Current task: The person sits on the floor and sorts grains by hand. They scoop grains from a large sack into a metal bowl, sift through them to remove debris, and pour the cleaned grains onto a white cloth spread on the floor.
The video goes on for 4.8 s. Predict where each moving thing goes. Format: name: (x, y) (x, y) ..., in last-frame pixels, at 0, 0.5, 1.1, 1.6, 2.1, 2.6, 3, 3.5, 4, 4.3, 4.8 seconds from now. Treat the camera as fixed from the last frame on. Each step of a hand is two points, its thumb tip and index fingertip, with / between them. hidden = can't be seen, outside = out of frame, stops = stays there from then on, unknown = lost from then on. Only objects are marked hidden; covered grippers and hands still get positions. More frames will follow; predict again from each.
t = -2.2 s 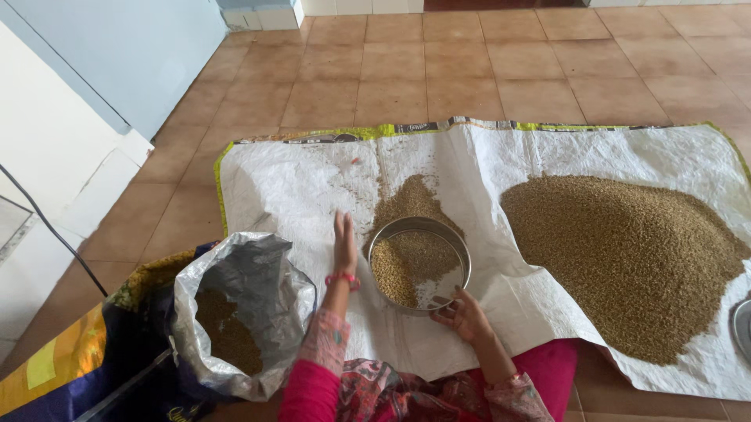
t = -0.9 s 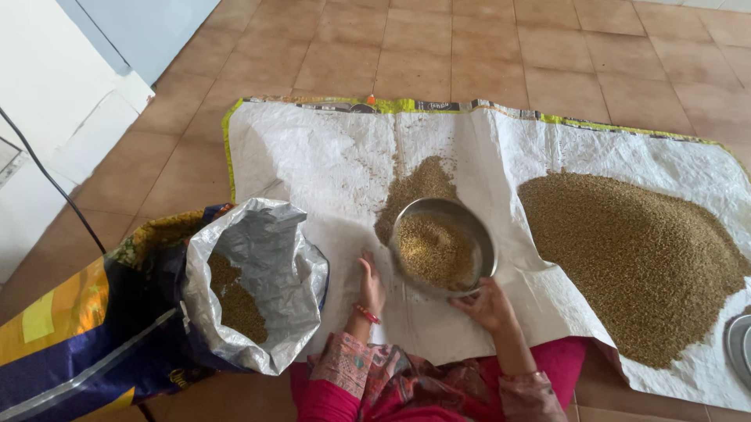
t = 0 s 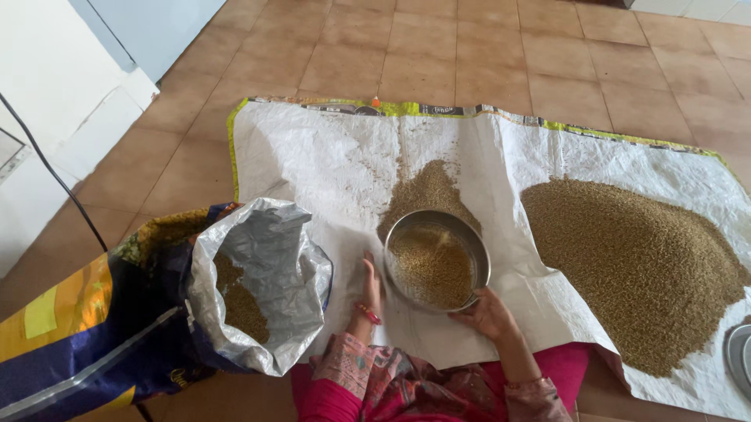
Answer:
round metal sieve: (437, 261) (449, 249) (459, 248) (444, 256) (447, 254) (453, 250) (457, 245) (446, 258) (442, 256) (429, 274) (429, 294)
left hand: (361, 258)/(373, 247) (367, 257)/(376, 245) (370, 269)/(368, 247) (357, 258)/(376, 242) (365, 256)/(374, 243) (360, 259)/(374, 244) (371, 260)/(374, 248) (364, 259)/(376, 245) (360, 264)/(375, 244) (384, 265)/(376, 245) (388, 269)/(386, 252)
right hand: (478, 285)/(465, 283) (487, 281)/(470, 280) (490, 281)/(477, 284) (488, 283)/(470, 282) (486, 282)/(473, 285) (489, 282)/(478, 285) (491, 279)/(477, 279) (487, 285)/(472, 288) (486, 281)/(470, 284) (477, 290)/(462, 285) (491, 281)/(491, 270)

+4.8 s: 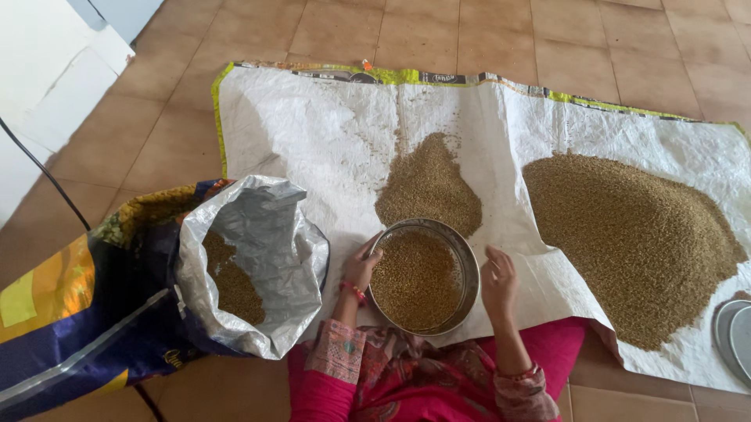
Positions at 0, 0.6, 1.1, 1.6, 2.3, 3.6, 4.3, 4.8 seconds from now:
right hand: (486, 263)/(486, 251) (369, 279)/(375, 248) (393, 263)/(391, 248) (393, 275)/(385, 247) (390, 254)/(405, 228) (387, 278)/(378, 253) (393, 257)/(396, 236) (381, 260)/(394, 234)

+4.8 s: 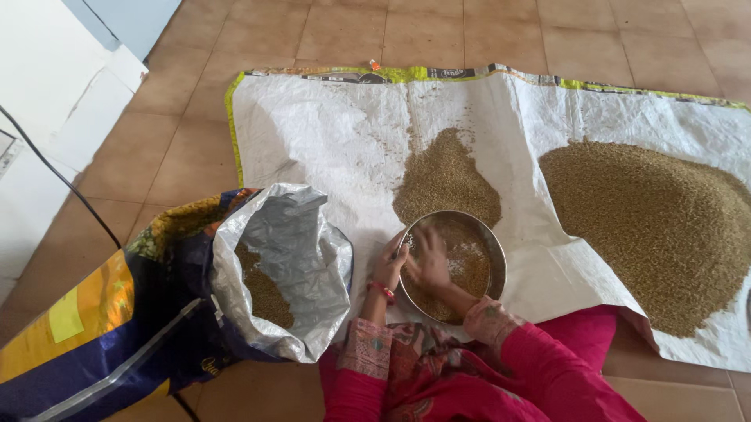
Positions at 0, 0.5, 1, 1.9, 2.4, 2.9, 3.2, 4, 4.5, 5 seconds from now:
round metal sieve: (452, 268) (452, 268) (450, 267) (453, 268) (453, 266) (452, 267) (452, 266) (453, 239) (449, 248) (454, 267)
left hand: (407, 245)/(405, 230) (407, 245)/(406, 229) (407, 246)/(404, 229) (410, 243)/(405, 228) (408, 244)/(405, 229) (408, 245)/(405, 229) (409, 245)/(405, 230) (401, 243)/(386, 224) (403, 261)/(398, 225) (407, 263)/(406, 230)
right hand: (405, 254)/(417, 228) (405, 276)/(400, 256) (419, 266)/(416, 244) (432, 255)/(441, 226) (403, 279)/(402, 246) (417, 260)/(415, 230) (422, 251)/(424, 226) (494, 244)/(491, 218) (485, 269)/(509, 246) (417, 242)/(434, 222)

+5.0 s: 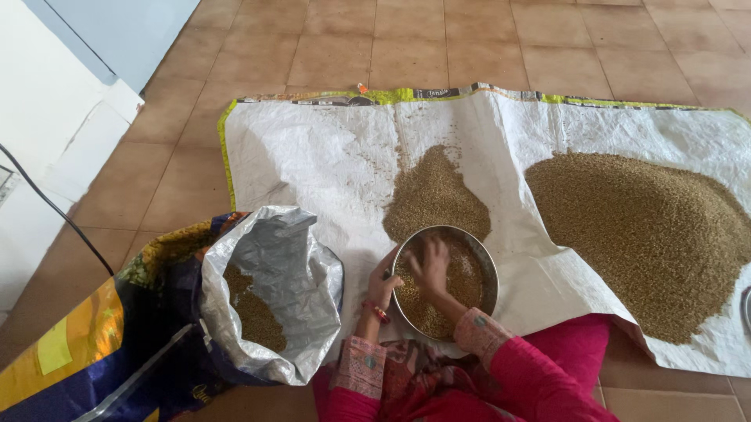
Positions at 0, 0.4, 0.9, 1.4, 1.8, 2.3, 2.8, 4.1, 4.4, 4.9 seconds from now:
right hand: (408, 260)/(424, 239) (409, 274)/(409, 253) (414, 274)/(411, 245) (424, 268)/(429, 241) (425, 254)/(436, 240) (409, 285)/(401, 261) (413, 281)/(406, 261) (485, 272)/(481, 254) (478, 281)/(493, 263) (432, 255)/(456, 243)

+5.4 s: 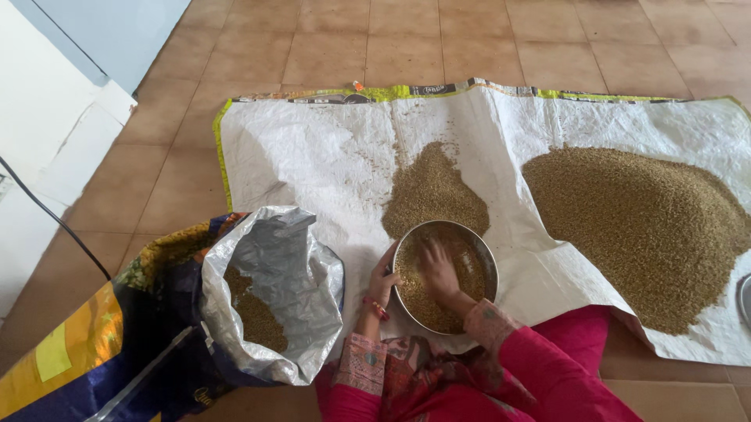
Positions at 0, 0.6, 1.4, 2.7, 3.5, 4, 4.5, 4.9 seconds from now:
right hand: (419, 273)/(412, 261) (403, 273)/(403, 247) (443, 265)/(470, 244) (413, 278)/(408, 249) (400, 290)/(397, 266) (413, 278)/(401, 258) (407, 281)/(402, 256) (426, 254)/(429, 233)

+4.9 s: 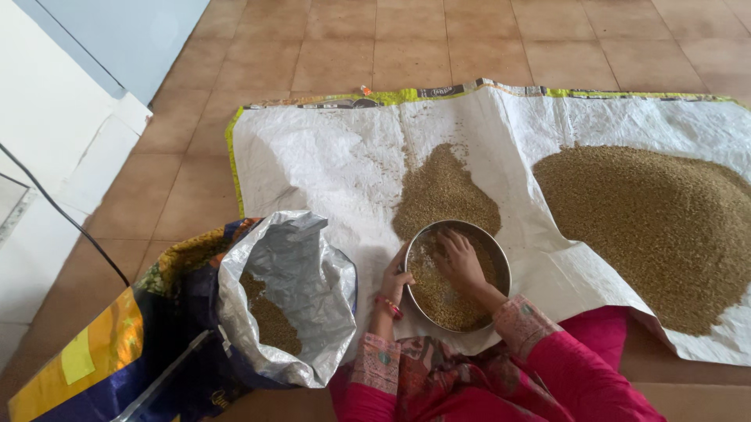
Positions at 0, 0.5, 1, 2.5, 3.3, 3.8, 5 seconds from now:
right hand: (435, 255)/(439, 234) (423, 266)/(415, 255) (437, 297)/(423, 298) (460, 256)/(460, 242) (456, 314)/(456, 297) (430, 305)/(419, 302) (487, 310)/(460, 306)

